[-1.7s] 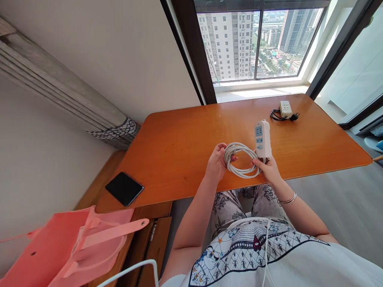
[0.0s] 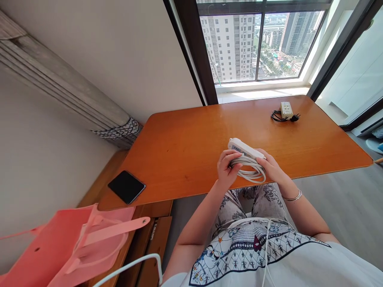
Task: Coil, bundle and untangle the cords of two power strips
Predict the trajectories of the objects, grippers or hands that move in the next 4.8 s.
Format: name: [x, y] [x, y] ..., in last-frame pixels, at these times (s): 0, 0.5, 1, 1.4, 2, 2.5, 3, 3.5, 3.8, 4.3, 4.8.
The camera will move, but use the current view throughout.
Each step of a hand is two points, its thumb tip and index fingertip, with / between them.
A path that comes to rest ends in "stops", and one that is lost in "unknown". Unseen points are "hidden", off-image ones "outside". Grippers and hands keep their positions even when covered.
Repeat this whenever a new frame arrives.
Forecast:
white power strip with white cord: [247, 153] [247, 160] [249, 168] [250, 161] [241, 159] [246, 166] [248, 169] [278, 146] [304, 138] stops
left hand: [240, 164]/[239, 156] [241, 158]/[240, 151] [247, 155]/[245, 152] [238, 152]/[234, 145] [230, 146]/[238, 147] [240, 159]/[244, 155] [245, 159]/[244, 152] [241, 154]/[240, 152] stops
right hand: [254, 157]/[247, 151] [255, 174]/[245, 153] [250, 168]/[247, 161] [254, 160]/[250, 153] [251, 170]/[242, 159] [255, 161]/[251, 144] [250, 171]/[243, 164] [277, 145]/[278, 145] [303, 137]/[304, 139] [309, 138]/[315, 137] [266, 147]/[263, 144]

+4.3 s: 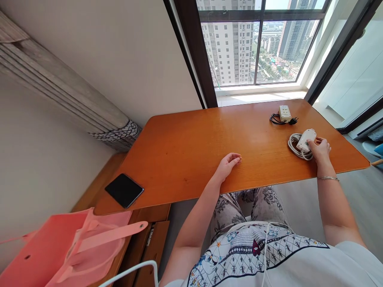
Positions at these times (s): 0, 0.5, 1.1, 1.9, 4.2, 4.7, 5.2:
right hand: [307, 141]/[313, 139] [265, 150]/[262, 146] [247, 158]/[244, 152] [248, 157]/[245, 152] unknown

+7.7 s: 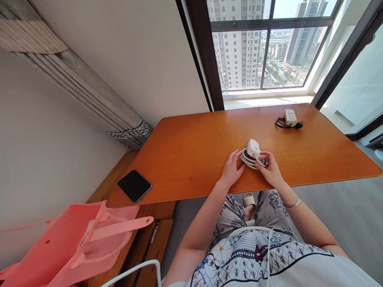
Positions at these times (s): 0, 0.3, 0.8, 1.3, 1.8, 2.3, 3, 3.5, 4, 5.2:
white power strip with white cord: [253, 151] [258, 147] [273, 143] [290, 143] [295, 143] [295, 146] [290, 147] [290, 147] [290, 145] [320, 142]
left hand: [242, 164]/[243, 152] [242, 163]/[244, 162] [231, 150]/[228, 157] [223, 149]/[223, 153] [235, 156]/[231, 157] [238, 156]/[239, 157] [177, 152]/[180, 154] [185, 148]/[191, 148] [203, 154]/[209, 152] [192, 150]/[183, 141]
right hand: [254, 163]/[260, 155] [268, 152]/[268, 148] [286, 149]/[287, 146] [301, 149]/[304, 149] [295, 156]/[304, 152] [256, 157]/[254, 149] [310, 145]/[311, 143] [295, 148]/[293, 145] [281, 158]/[275, 153] [310, 149]/[309, 147]

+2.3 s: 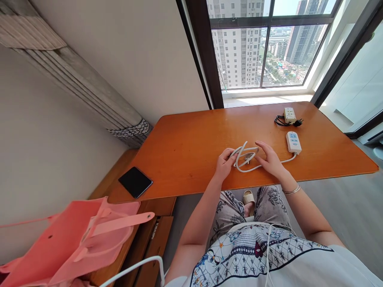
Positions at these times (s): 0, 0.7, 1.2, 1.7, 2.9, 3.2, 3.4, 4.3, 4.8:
white power strip with white cord: [293, 143] [288, 143] [289, 143] [289, 142] [318, 138] [322, 139] [325, 138] [330, 137] [332, 137]
left hand: [237, 153]/[239, 154] [176, 149]/[180, 151] [184, 145]/[191, 145] [203, 151]/[209, 149] [191, 147]/[183, 138] [177, 143]/[167, 139] [174, 145]/[171, 140] [171, 148]/[171, 146] [171, 147]/[167, 149]
right hand: [255, 154]/[254, 146] [309, 142]/[310, 141] [294, 145]/[292, 143] [279, 155]/[274, 151] [309, 146]/[308, 144] [316, 147]/[313, 145] [319, 146]/[316, 144] [321, 143]/[322, 144] [319, 144]/[320, 145]

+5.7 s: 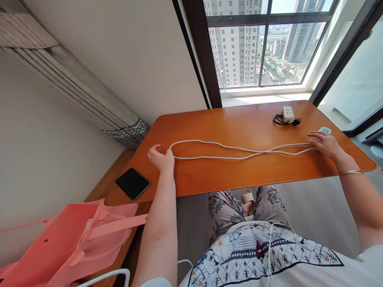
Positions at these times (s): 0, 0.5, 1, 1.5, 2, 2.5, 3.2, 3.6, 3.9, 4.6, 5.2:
cream power strip with black cord: [288, 115] [288, 114] [281, 119] [262, 130] [261, 142] [267, 138] [275, 139] [273, 138] [273, 141] [271, 140] [266, 140]
left hand: [171, 150]/[162, 147] [228, 158]/[230, 152] [225, 156]/[229, 152] [252, 142]/[249, 134] [229, 130]/[230, 132] [191, 126]/[191, 127] [219, 144]/[215, 133] [228, 149]/[230, 151] [226, 138]/[227, 139] [233, 142]/[234, 143] [241, 152]/[233, 149]
right hand: [307, 141]/[305, 136] [285, 126]/[279, 121] [282, 124]/[278, 121] [265, 123]/[257, 120] [257, 155]/[252, 136] [260, 140]/[257, 134] [269, 137]/[265, 134] [267, 137]/[265, 133] [266, 140]/[264, 136] [264, 138]/[259, 134] [258, 138]/[254, 138]

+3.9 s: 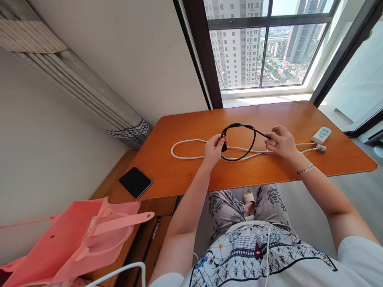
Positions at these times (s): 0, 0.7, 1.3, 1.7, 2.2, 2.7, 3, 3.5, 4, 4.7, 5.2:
cream power strip with black cord: [272, 140] [270, 140] [264, 140] [264, 142] [247, 142] [266, 151] [274, 145] [319, 119] [342, 137] [330, 140] [330, 142]
left hand: [225, 138]/[226, 139] [233, 142]/[233, 143] [241, 152]/[233, 148] [237, 147]/[228, 149] [238, 145]/[230, 149] [229, 141]/[230, 138] [236, 149]/[236, 140] [193, 140]/[196, 133] [179, 145]/[181, 145] [183, 150]/[181, 141] [222, 158]/[228, 140]
right hand: [265, 140]/[264, 136] [263, 137]/[258, 134] [257, 138]/[254, 138] [256, 139]/[252, 140] [249, 145]/[246, 146] [253, 137]/[251, 141] [262, 130]/[259, 132] [309, 116]/[309, 111] [317, 135]/[317, 133] [307, 141]/[307, 135] [255, 161]/[250, 138]

